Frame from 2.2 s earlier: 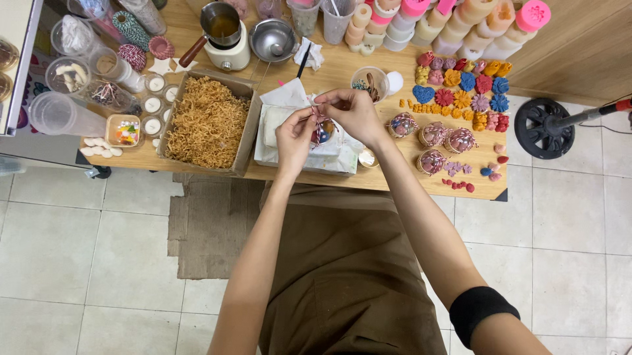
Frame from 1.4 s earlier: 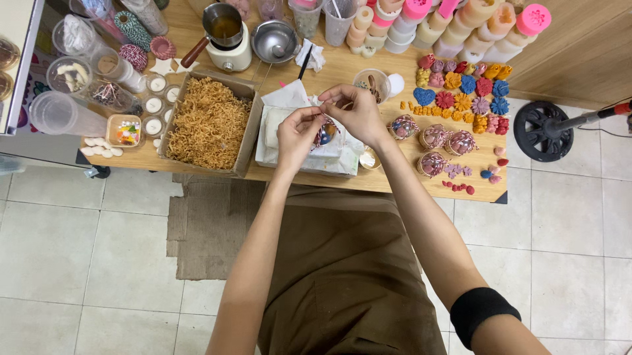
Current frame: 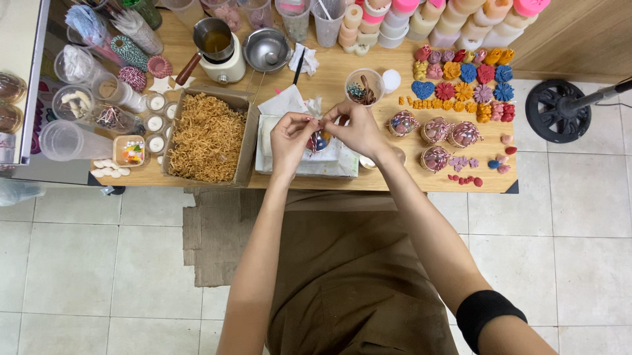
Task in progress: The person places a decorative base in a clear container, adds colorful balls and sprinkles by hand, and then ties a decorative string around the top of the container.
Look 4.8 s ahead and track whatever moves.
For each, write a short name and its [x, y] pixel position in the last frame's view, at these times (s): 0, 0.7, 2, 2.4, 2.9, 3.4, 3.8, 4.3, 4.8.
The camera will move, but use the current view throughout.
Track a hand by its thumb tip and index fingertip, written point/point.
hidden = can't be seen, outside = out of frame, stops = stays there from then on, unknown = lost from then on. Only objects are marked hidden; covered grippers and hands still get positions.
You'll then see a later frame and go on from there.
left hand: [314, 122]/[311, 119] [317, 132]/[314, 128] [305, 141]/[303, 137] [304, 142]/[302, 140] [302, 145]/[299, 142] [306, 146]/[297, 136] [304, 146]/[294, 135] [332, 160]/[326, 145] [332, 142]/[321, 116]
right hand: [326, 124]/[327, 122] [327, 120]/[321, 108] [326, 116]/[326, 119] [326, 113]/[329, 114] [326, 113]/[331, 114] [329, 120]/[329, 114] [331, 128]/[333, 125] stops

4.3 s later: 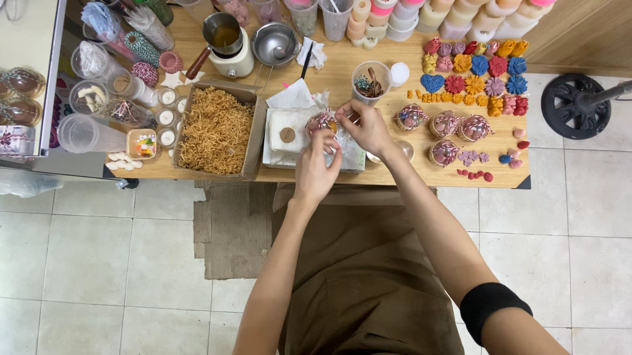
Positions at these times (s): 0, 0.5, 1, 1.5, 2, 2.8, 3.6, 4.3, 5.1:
domed candle cup with red-white twine: [323, 125] [329, 128] [326, 126] [319, 129] [350, 127] [330, 141] [320, 133] stops
left hand: [338, 151]/[332, 136] [338, 133]/[328, 107] [334, 144]/[327, 115] [323, 161]/[303, 131] [331, 170]/[311, 145] [325, 169]/[306, 124] [312, 146]/[313, 117] [311, 147]/[314, 126] [334, 151]/[300, 109]
right hand: [340, 117]/[340, 114] [344, 121]/[343, 114] [349, 121]/[346, 111] [333, 139]/[305, 108] [349, 152]/[348, 107] [333, 165]/[323, 117] [322, 151]/[329, 121] [323, 149]/[328, 126] [380, 153]/[390, 125]

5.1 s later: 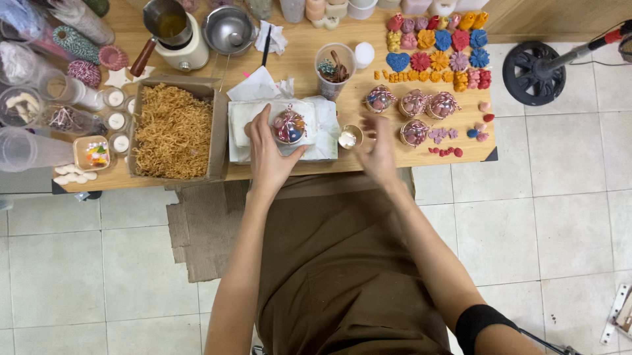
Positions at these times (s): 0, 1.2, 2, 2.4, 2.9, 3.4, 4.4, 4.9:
domed candle cup with red-white twine: [289, 126] [344, 136] [365, 166] [388, 128] [380, 123] stops
clear plastic dome lid: [367, 139] [394, 150] stops
small tan cup: [350, 137] [350, 137] [350, 137] [350, 137] [350, 137] [348, 136] [350, 126] [313, 113]
left hand: [307, 147]/[265, 106] [356, 153]/[334, 99] [362, 185]/[371, 122] [355, 194]/[352, 137] [328, 219]/[314, 168] [323, 215]/[306, 169] [311, 210]/[290, 167] [307, 187]/[282, 157]
right hand: [355, 144]/[363, 114] [384, 155]/[415, 133] [371, 186]/[366, 143] [384, 144]/[396, 102] [373, 136]/[394, 97] [348, 151]/[347, 119] [347, 140]/[350, 135] [321, 136]/[317, 129]

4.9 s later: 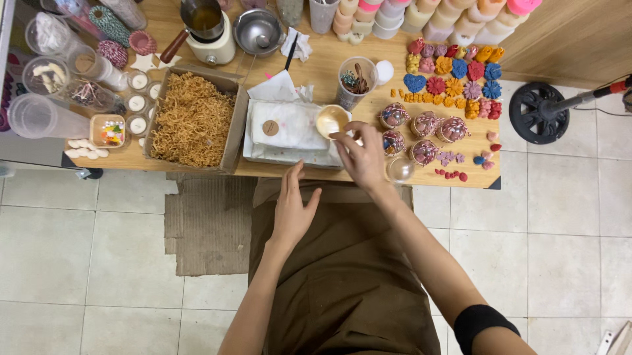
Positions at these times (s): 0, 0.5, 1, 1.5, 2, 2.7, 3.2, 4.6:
small tan cup: [332, 121] [310, 129] [313, 125] [313, 125] [313, 125] [313, 125] [310, 123] [310, 130]
white round base disc: [384, 70] [384, 70] [384, 70] [396, 65] [387, 105] [304, 126] [306, 125] [314, 127]
left hand: [320, 191]/[300, 159] [328, 177]/[312, 146] [327, 182]/[322, 162] [329, 186]/[321, 159] [335, 181]/[324, 154] [310, 156]/[282, 128] [311, 137]/[292, 107] [206, 143]/[196, 137]
right hand: [339, 144]/[336, 136] [330, 149]/[333, 126] [389, 89]/[383, 75] [381, 87]/[380, 70] [381, 122]/[400, 102] [311, 138]/[315, 124] [312, 144]/[305, 127] [275, 166]/[265, 145]

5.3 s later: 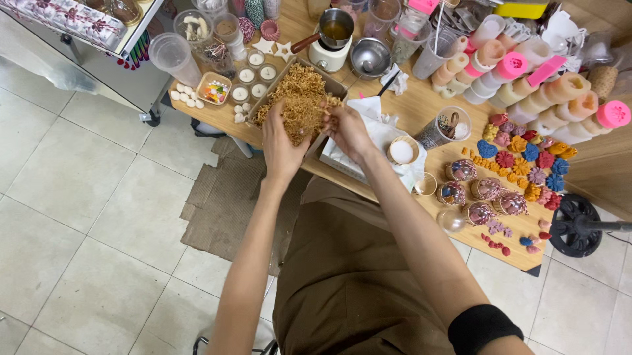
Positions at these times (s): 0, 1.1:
clump of shredded brown paper: [304, 115] [370, 122]
left hand: [309, 136]/[282, 102] [363, 95]/[390, 86]
right hand: [331, 108]/[321, 107] [383, 113]/[378, 93]

